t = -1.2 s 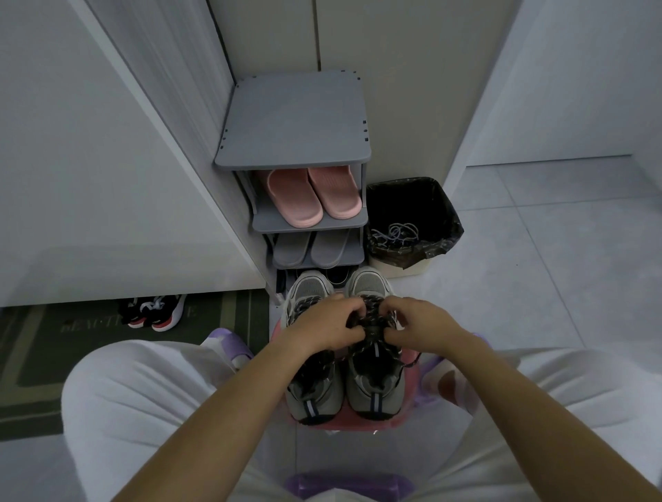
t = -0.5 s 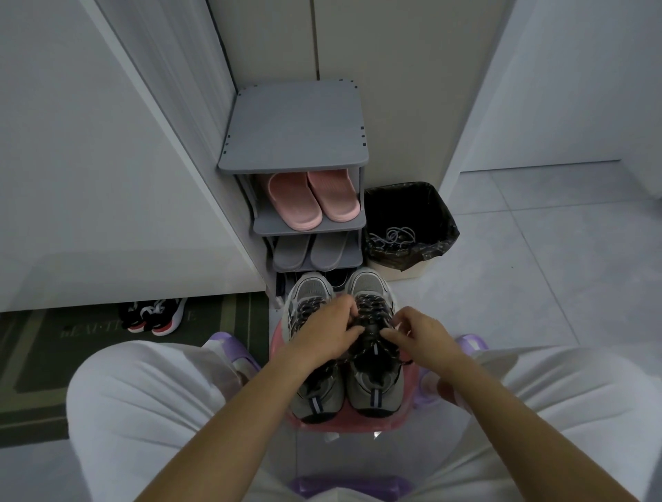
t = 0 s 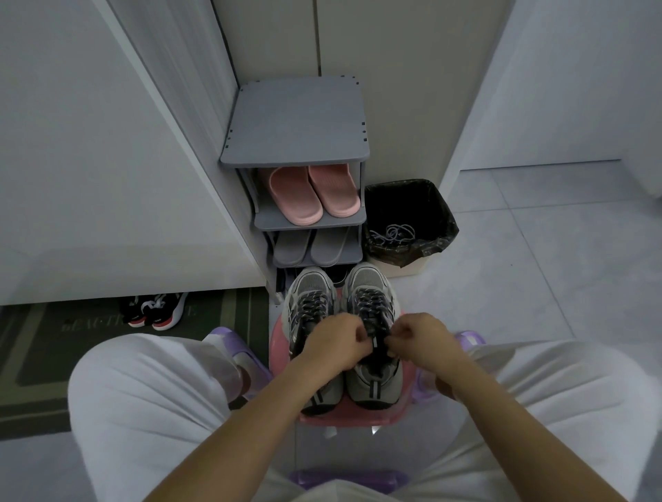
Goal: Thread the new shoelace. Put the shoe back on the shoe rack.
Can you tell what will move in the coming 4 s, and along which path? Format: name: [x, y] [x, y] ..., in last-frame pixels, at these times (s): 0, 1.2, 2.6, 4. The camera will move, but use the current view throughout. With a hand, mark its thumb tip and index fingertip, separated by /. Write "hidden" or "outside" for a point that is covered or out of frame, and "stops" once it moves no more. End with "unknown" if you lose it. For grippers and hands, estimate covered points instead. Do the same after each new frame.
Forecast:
gray and black sneaker: [312, 336] [308, 336] [245, 196] [248, 60]
gray and black sneaker: [372, 337] [371, 329] [352, 182] [324, 81]
left hand: [371, 338]/[363, 338] [341, 382]/[299, 320] [314, 260]/[266, 197] [293, 111]/[259, 74]
right hand: [387, 341]/[392, 343] [343, 378]/[373, 330] [318, 247]/[360, 202] [305, 104]/[338, 70]

